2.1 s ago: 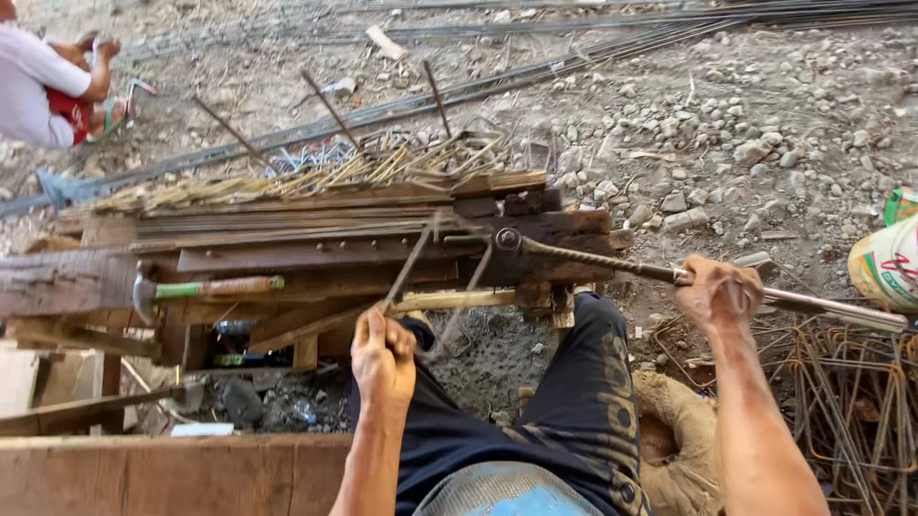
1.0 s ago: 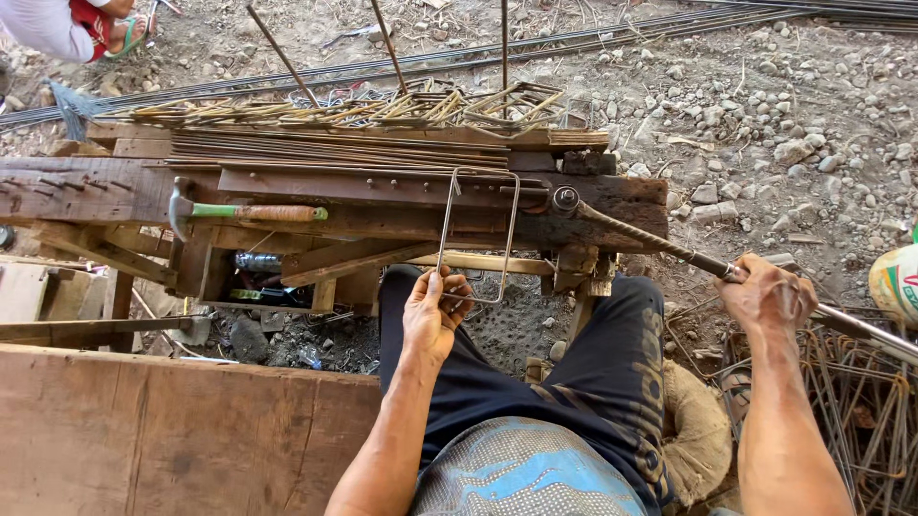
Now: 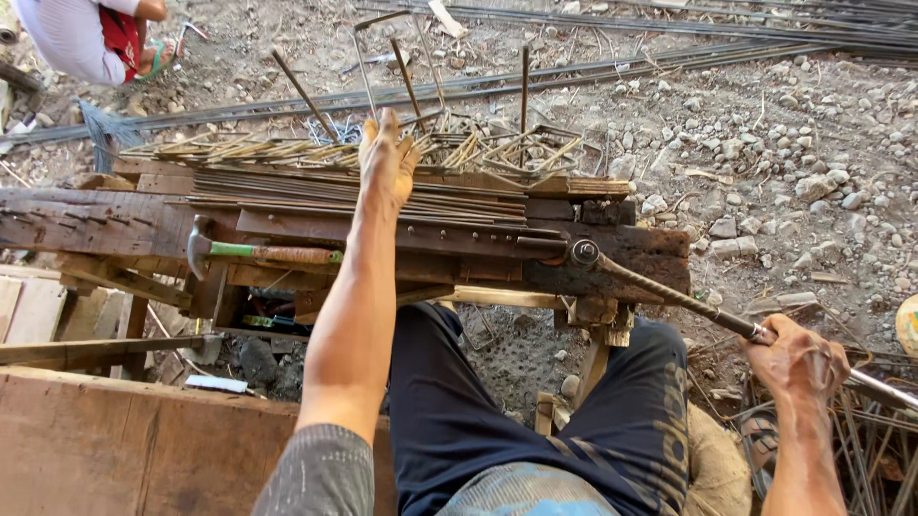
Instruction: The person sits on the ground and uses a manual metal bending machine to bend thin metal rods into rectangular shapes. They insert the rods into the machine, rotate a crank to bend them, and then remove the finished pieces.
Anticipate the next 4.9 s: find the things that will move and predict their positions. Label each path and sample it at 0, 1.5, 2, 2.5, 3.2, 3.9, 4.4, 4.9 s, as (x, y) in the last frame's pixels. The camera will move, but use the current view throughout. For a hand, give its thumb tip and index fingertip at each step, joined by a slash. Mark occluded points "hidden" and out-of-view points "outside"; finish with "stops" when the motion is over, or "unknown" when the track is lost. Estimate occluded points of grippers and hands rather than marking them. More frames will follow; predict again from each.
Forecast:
long metal bending lever: (760, 335) (752, 351) (749, 330) (707, 175) stops
thin metal rod: hidden hidden (356, 210) (449, 281) (492, 361) (501, 359) (709, 284) (694, 359)
left hand: (391, 114)/(368, 124) (436, 222)/(439, 216) (478, 220)/(498, 201) (561, 395)/(562, 399) (473, 329)/(473, 313) (488, 325)/(482, 315) (502, 347)/(504, 334) (497, 348)/(498, 334)
right hand: (740, 328)/(759, 342) (745, 346)/(761, 369) (745, 337)/(764, 335) (581, 419)/(573, 387) (563, 457)/(545, 466) (565, 473)/(547, 469) (718, 456)/(704, 478) (706, 471)/(693, 492)

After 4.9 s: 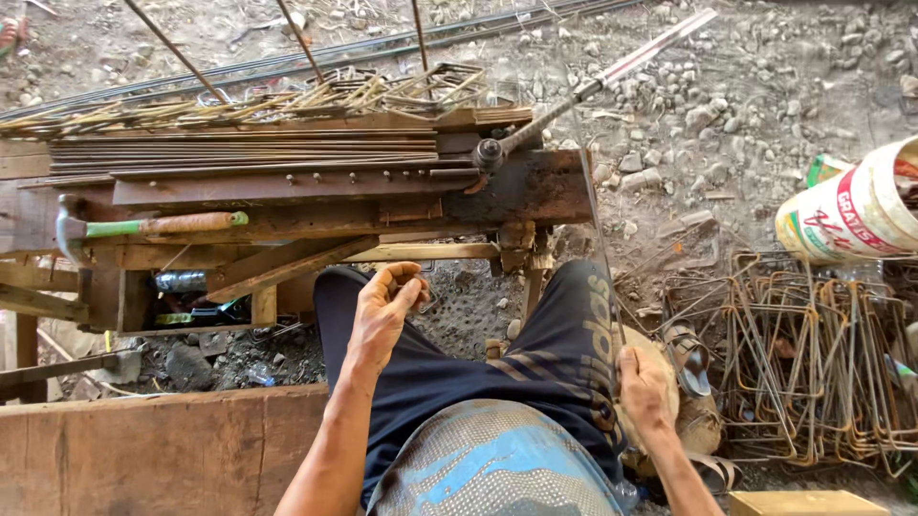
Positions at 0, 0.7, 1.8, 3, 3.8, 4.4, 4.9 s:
thin metal rod: (604, 265) (308, 256) (294, 175) (291, 173) (295, 176) (293, 176) (285, 179)
left hand: (418, 280)/(418, 268) (386, 261)/(394, 260) (304, 173)/(308, 172) (317, 174)/(313, 164) (307, 177)/(304, 167) stops
right hand: (624, 360)/(616, 381) (504, 253)/(508, 262) (503, 166)/(507, 170) (512, 165)/(512, 170) (496, 167)/(498, 169) (494, 170)/(496, 170) (530, 128)/(529, 121)

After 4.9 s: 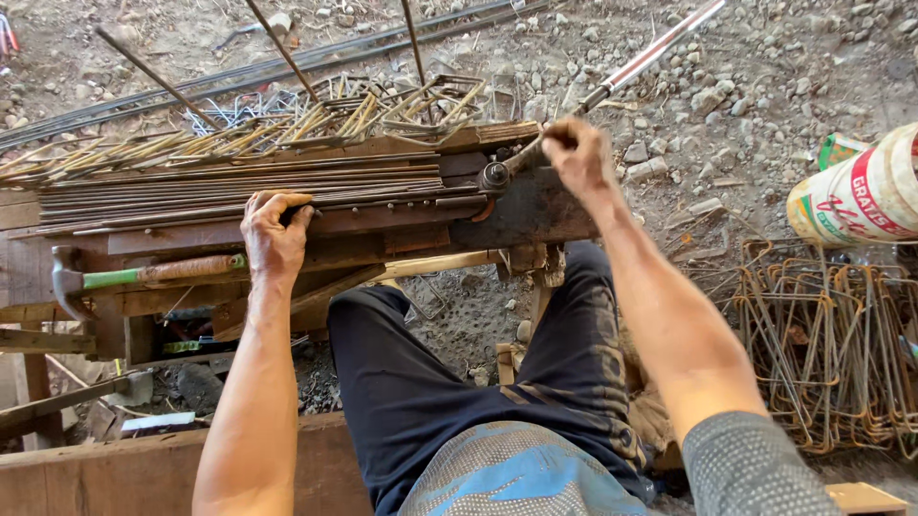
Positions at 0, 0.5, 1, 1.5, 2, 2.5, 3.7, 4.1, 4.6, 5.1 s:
long metal bending lever: (607, 87) (601, 93) (624, 100) (671, 132) (690, 251) (676, 319) (686, 275) (699, 280) (684, 262) (680, 253)
thin metal rod: (287, 212) (293, 208) (292, 208) (288, 209) (287, 203) (296, 200) (274, 195) (275, 195) (281, 205) (292, 205)
right hand: (542, 143)/(541, 136) (611, 104)/(592, 89) (619, 120)/(632, 112) (661, 144)/(677, 146) (653, 247)/(703, 231) (647, 304)/(665, 309) (639, 270)/(660, 251) (649, 275)/(665, 257) (673, 263)/(673, 260) (683, 257)/(679, 253)

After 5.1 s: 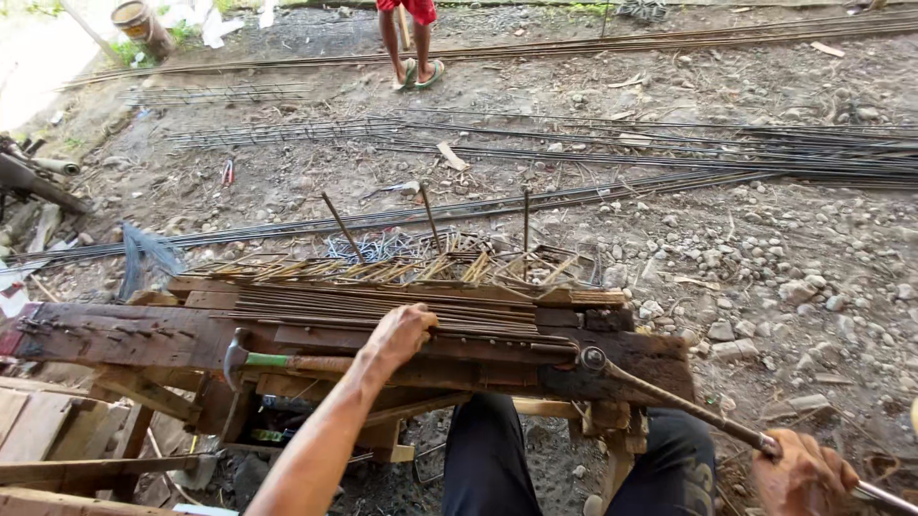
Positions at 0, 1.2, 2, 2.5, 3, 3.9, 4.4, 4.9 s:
long metal bending lever: (765, 443) (759, 444) (751, 425) (749, 412) (680, 287) stops
thin metal rod: (409, 330) (409, 326) (481, 376) (520, 332) (595, 345) (694, 399) (615, 368) (640, 347)
left hand: (422, 335)/(430, 331) (425, 326)/(428, 328) (472, 397)/(484, 382) (520, 347)/(535, 326) (603, 371)/(608, 354) (492, 408)/(497, 399) (415, 367)/(418, 360) (436, 347)/(435, 326)
right hand: (770, 449)/(765, 443) (763, 453)/(761, 442) (754, 434)/(757, 423) (770, 438)/(777, 386) (641, 445)/(630, 427) (734, 478)/(730, 460) (661, 388)/(660, 380) (669, 352)/(665, 349)

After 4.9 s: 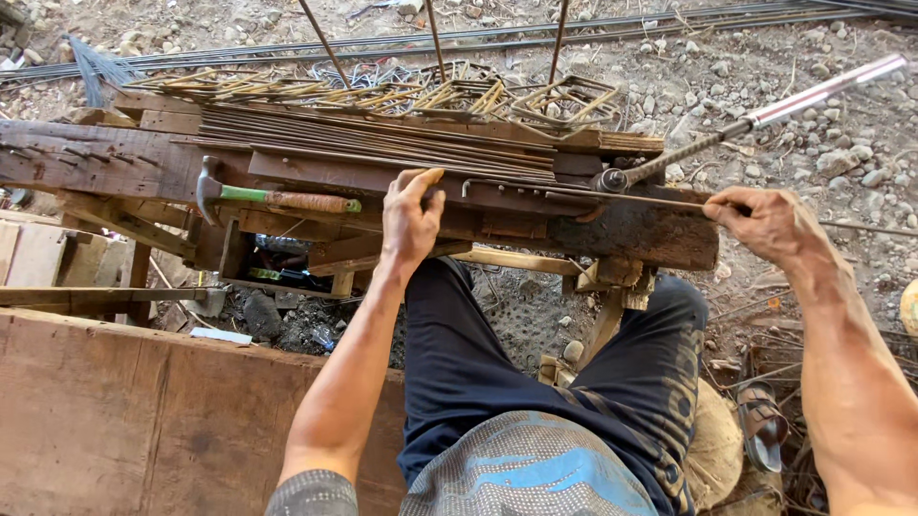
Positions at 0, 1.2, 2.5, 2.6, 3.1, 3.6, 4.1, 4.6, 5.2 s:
long metal bending lever: (749, 123) (749, 123) (751, 122) (751, 121) (756, 133) (757, 140) (763, 144) (785, 184) (803, 251)
thin metal rod: (681, 205) (677, 214) (672, 210) (673, 210) (672, 211) (672, 216) (673, 221) (662, 251) (603, 255)
left hand: (440, 192)/(440, 167) (466, 212)/(466, 182) (467, 209)/(464, 182) (466, 208)/(464, 182) (462, 209)/(462, 185) (462, 209)/(461, 184) (461, 211)/(461, 186) (462, 210)/(462, 185) (624, 380)/(629, 355)
right hand: (710, 214)/(704, 211) (717, 231)/(727, 213) (731, 168)/(726, 124) (741, 175)/(718, 120) (769, 152)/(752, 129) (758, 155)/(761, 154) (752, 164)/(770, 162) (765, 194)/(795, 200) (772, 251)/(808, 263)

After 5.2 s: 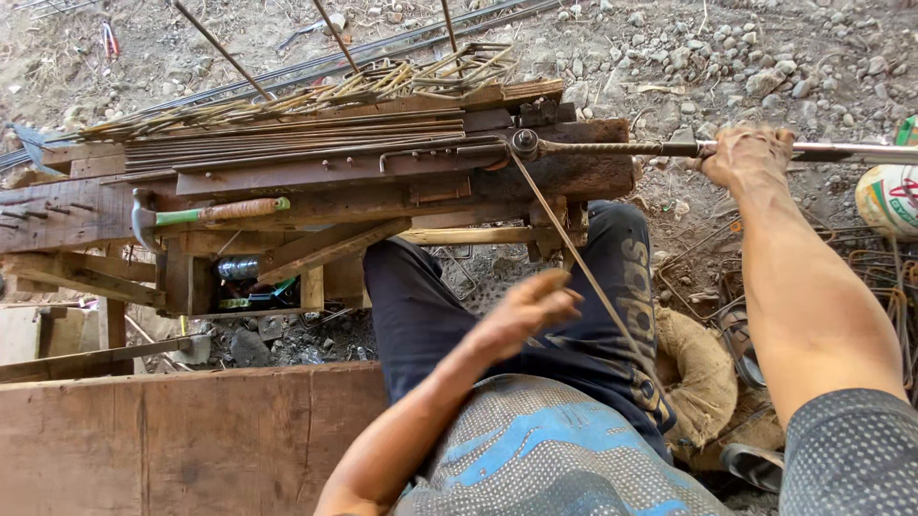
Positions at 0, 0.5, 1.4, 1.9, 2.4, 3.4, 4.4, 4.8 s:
long metal bending lever: (714, 149) (715, 184) (705, 204) (703, 191) (706, 187) (688, 189) stops
thin metal rod: (545, 204) (524, 231) (512, 231) (514, 225) (483, 236) (455, 225) (534, 74) (532, 68)
left hand: (561, 297)/(568, 278) (550, 359)/(564, 329) (526, 392)/(535, 381) (538, 388)/(547, 373) (512, 323)/(531, 335) (583, 384)/(571, 372) (411, 81)/(430, 116) (424, 78)/(444, 85)
right hand: (691, 158)/(728, 162) (685, 195)/(731, 192) (698, 220)/(722, 221) (694, 205)/(728, 207) (698, 196)/(725, 205) (633, 207)/(655, 166) (658, 68)/(630, 61) (637, 56)/(661, 66)

